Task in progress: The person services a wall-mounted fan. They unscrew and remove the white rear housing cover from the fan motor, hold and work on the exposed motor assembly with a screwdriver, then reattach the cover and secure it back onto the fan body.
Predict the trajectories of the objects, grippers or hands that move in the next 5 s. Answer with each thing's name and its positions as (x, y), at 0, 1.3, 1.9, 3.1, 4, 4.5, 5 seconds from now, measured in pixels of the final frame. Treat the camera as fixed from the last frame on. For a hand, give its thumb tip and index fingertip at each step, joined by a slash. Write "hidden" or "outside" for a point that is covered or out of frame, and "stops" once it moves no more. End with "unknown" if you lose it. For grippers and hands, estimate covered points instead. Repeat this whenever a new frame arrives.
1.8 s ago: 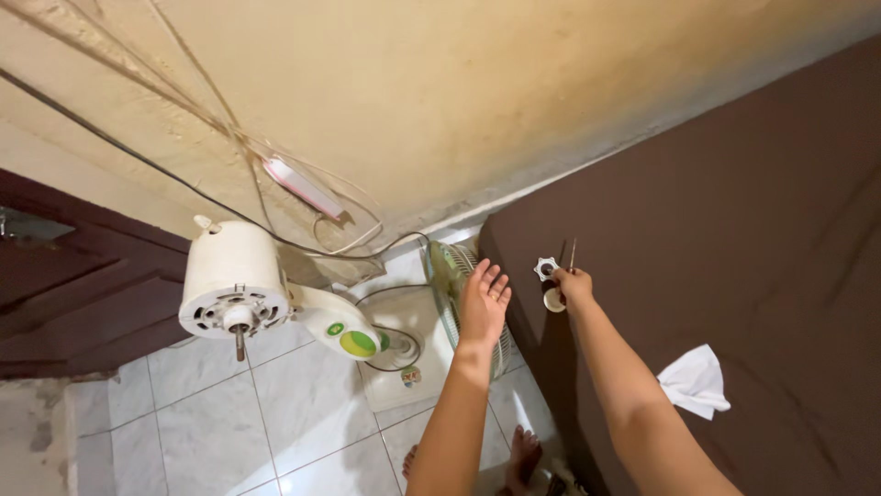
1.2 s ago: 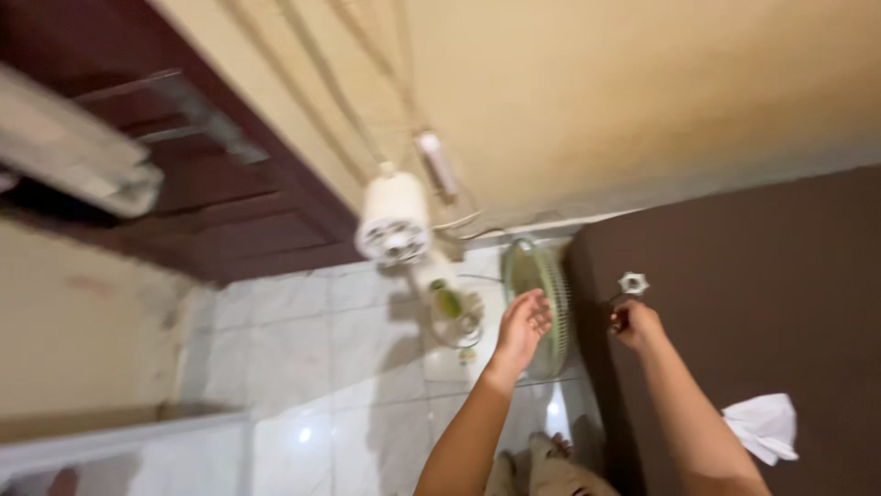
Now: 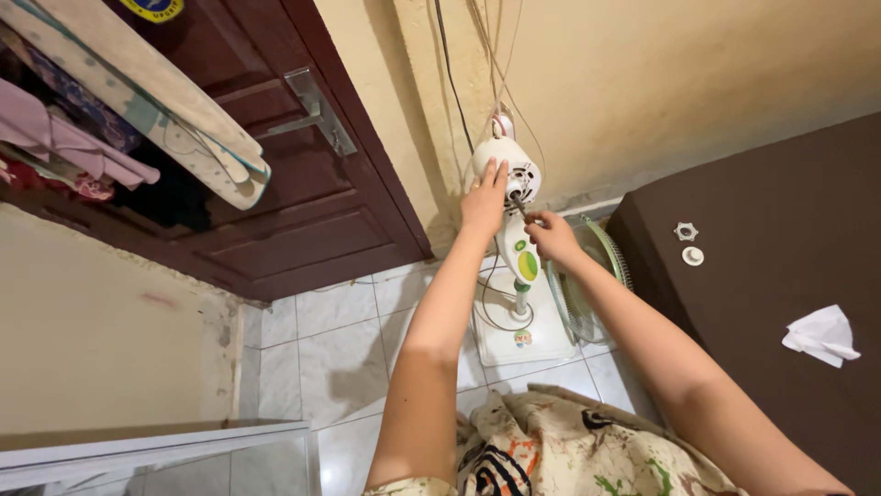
brown-handled screwdriver: (529, 218) (486, 195) (464, 192) (449, 178) (455, 193) stops
white fan motor head with vented cover: (508, 169) (508, 169) (508, 169) (454, 153) (441, 155) stops
left hand: (495, 193)/(506, 154) (455, 169)/(467, 134) (437, 171)/(448, 133) (438, 175)/(409, 166) (464, 182)/(466, 187) stops
right hand: (518, 220)/(516, 211) (480, 184)/(479, 186) (457, 181)/(449, 188) (451, 185)/(454, 177) (452, 205)/(457, 192) (456, 212)/(459, 201) (459, 209)/(466, 202)

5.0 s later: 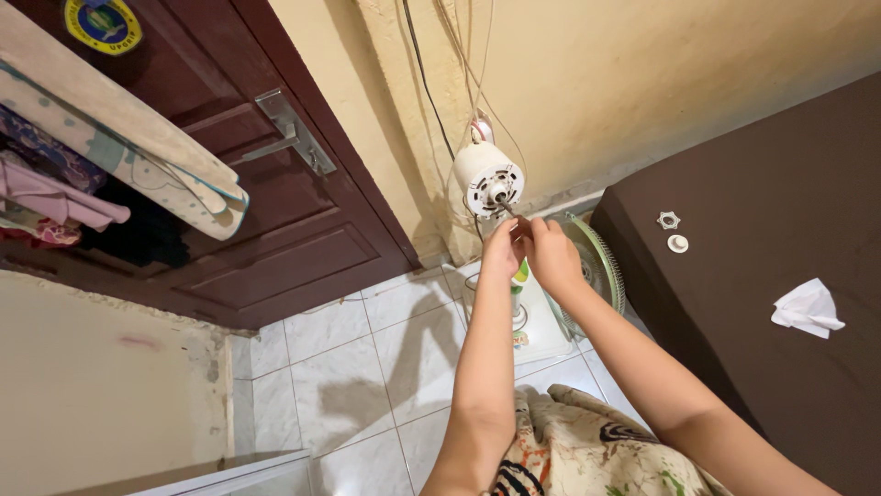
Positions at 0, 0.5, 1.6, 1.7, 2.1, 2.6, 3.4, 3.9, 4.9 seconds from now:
right hand: (525, 239)/(531, 230) (518, 223)/(532, 227) (518, 244)/(533, 226) (521, 235)/(533, 227) (522, 239)/(533, 223) (526, 240)/(533, 222) (525, 242)/(524, 231) (517, 238)/(526, 225) (515, 219)/(524, 222)

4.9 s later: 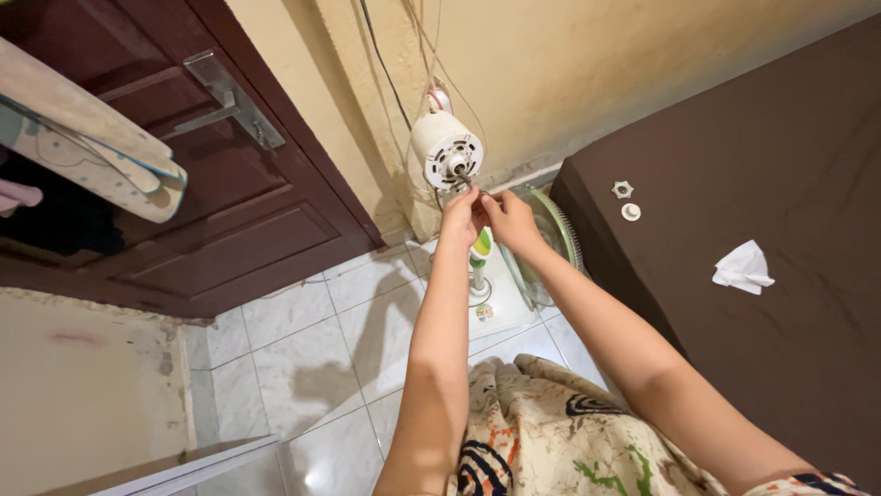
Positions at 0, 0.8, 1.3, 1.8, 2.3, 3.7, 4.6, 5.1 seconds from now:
brown-handled screwdriver: (480, 194) (475, 196) (475, 196) (482, 192) (483, 192) (576, 177) (655, 158) (694, 171)
left hand: (478, 178)/(483, 182) (478, 175)/(483, 181) (475, 176)/(481, 179) (481, 172)/(484, 174) (472, 173)/(480, 172) (484, 169)/(477, 171) (619, 174)/(620, 177) (652, 149)/(651, 160)
right hand: (476, 190)/(486, 193) (478, 216)/(478, 203) (472, 209)/(480, 192) (483, 206)/(490, 192) (484, 201)/(493, 188) (576, 178)/(586, 178) (642, 162)/(638, 158) (677, 138)/(676, 140)

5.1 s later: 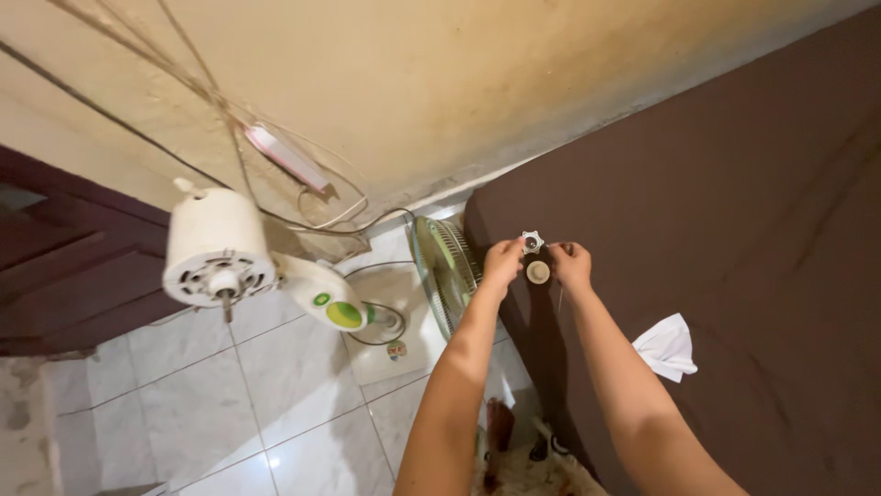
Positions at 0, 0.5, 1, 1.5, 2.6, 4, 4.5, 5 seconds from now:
brown-handled screwdriver: (562, 280) (538, 264) (543, 279) (356, 270) (252, 298) (207, 297) (258, 267) (279, 272)
white fan motor head with vented cover: (218, 249) (218, 249) (218, 249) (218, 249) (253, 242) (254, 232) stops
left hand: (525, 233)/(527, 242) (459, 245)/(465, 249) (385, 315)/(389, 313) (187, 277)/(181, 263) (224, 288)/(196, 279) (225, 186)/(218, 193) (179, 193)/(187, 197) (194, 268)/(206, 269)
right hand: (544, 233)/(544, 234) (523, 216)/(529, 222) (549, 242)/(546, 245) (299, 229)/(297, 218) (215, 284)/(220, 259) (197, 278)/(177, 259) (217, 257)/(223, 242) (236, 254)/(245, 248)

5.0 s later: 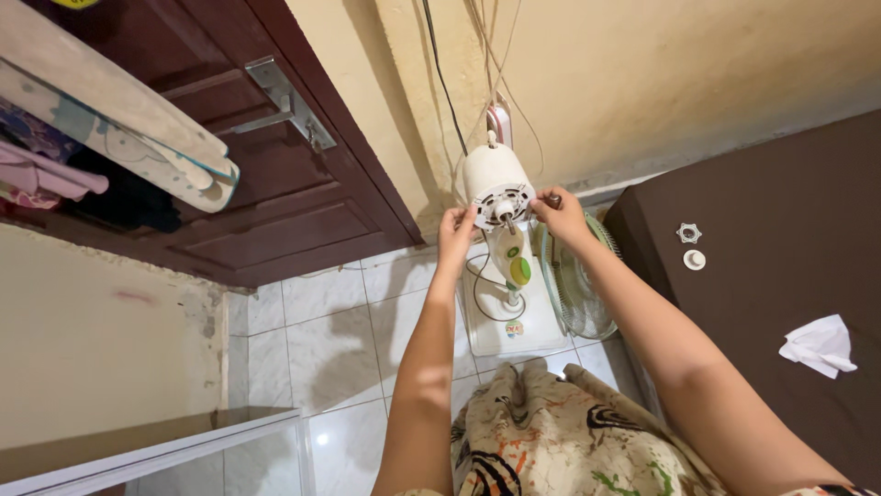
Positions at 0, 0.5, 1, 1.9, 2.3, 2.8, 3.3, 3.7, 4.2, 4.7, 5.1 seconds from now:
brown-handled screwdriver: (551, 209) (548, 229) (548, 237) (542, 246) (537, 249) (538, 253) (533, 251) (540, 250) (531, 256) (531, 251) (532, 225)
left hand: (475, 201)/(473, 206) (478, 202)/(473, 213) (477, 213)/(476, 222) (489, 218)/(478, 227) (485, 223)/(473, 236) (499, 238)/(460, 226) (498, 224)/(461, 213) (510, 227)/(479, 217) (493, 226)/(476, 224) (484, 228)/(476, 237) (486, 236)/(477, 242)
right hand: (522, 191)/(525, 189) (525, 192)/(527, 194) (524, 195)/(527, 198) (520, 202)/(519, 213) (515, 206)/(513, 217) (513, 215)/(512, 216) (516, 224)/(516, 216) (527, 223)/(528, 219) (511, 226)/(515, 216) (503, 214)/(522, 219) (503, 216)/(511, 210)

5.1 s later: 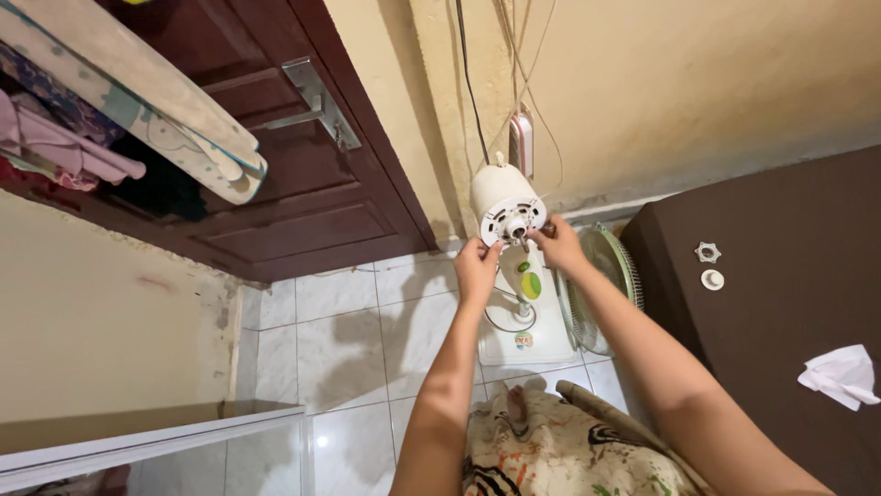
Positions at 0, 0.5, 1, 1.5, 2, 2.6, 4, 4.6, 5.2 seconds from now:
brown-handled screwdriver: (548, 234) (536, 210) (533, 225) (549, 224) (540, 215) (547, 216) (550, 223) (530, 217) (534, 244)
left hand: (501, 242)/(492, 248) (505, 228)/(485, 210) (512, 236)/(488, 227) (497, 230)/(481, 230) (493, 219)/(481, 222) (496, 217)/(482, 221) (500, 238)/(482, 239) (498, 204)/(486, 178) (546, 185)/(529, 155)
right hand: (519, 224)/(527, 218) (525, 211)/(524, 188) (524, 223)/(529, 207) (528, 216)/(536, 207) (525, 207)/(535, 197) (526, 207)/(539, 199) (524, 217)/(534, 204) (520, 224)/(520, 205) (531, 228)/(530, 203)

